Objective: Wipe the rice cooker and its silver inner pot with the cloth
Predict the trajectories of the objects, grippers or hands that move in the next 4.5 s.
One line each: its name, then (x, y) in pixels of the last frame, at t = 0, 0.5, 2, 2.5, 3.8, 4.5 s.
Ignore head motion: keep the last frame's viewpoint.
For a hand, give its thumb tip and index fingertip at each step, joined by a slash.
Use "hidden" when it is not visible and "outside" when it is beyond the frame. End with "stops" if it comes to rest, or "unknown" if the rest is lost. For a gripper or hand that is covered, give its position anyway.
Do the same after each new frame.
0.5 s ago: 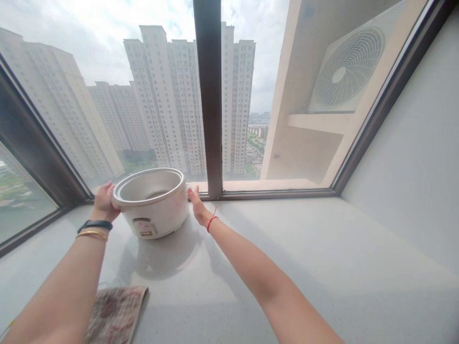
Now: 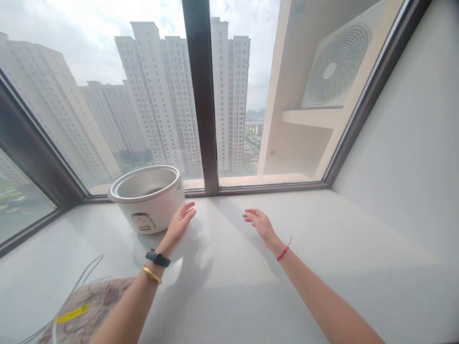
white rice cooker: (151, 206) (136, 206) stops
silver inner pot: (146, 183) (130, 185) stops
left hand: (191, 208)/(190, 204) (177, 204)/(174, 196) (190, 222)/(190, 225) (187, 222)/(188, 228) stops
right hand: (246, 212)/(245, 211) (256, 220)/(256, 220) (262, 216)/(261, 225) stops

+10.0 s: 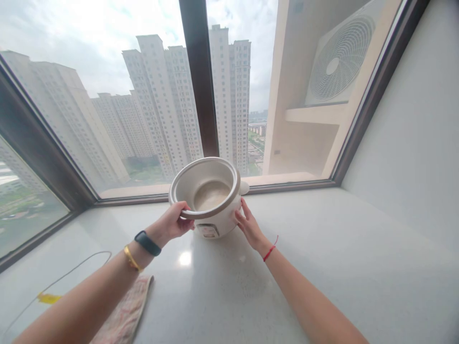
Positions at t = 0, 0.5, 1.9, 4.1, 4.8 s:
white rice cooker: (211, 208) (224, 208) stops
silver inner pot: (205, 188) (222, 186) (223, 180) hidden (214, 165)
pink-brown patterned cloth: (128, 312) (128, 312) (100, 306) (257, 265) (261, 265)
left hand: (192, 213)/(189, 208) (214, 200)/(213, 202) (137, 290)/(135, 296) unknown
right hand: (235, 209)/(239, 196) (248, 202)/(246, 193) (260, 233)/(260, 230) (254, 243)/(255, 249) (257, 240)/(252, 243)

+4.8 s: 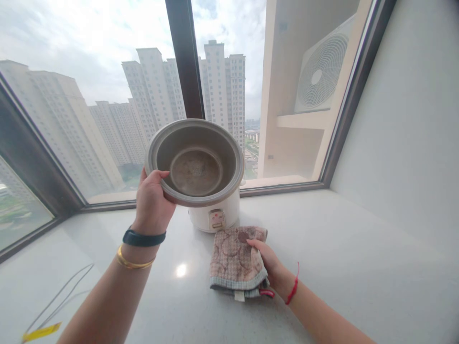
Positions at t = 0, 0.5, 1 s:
silver inner pot: (196, 163) (181, 190) (203, 193)
pink-brown patterned cloth: (238, 261) (265, 208) (215, 225)
left hand: (169, 173)/(158, 161) (162, 221)/(142, 204) (175, 227)/(157, 198)
right hand: (244, 242)/(239, 244) (258, 210)/(261, 186) (179, 228)/(177, 223)

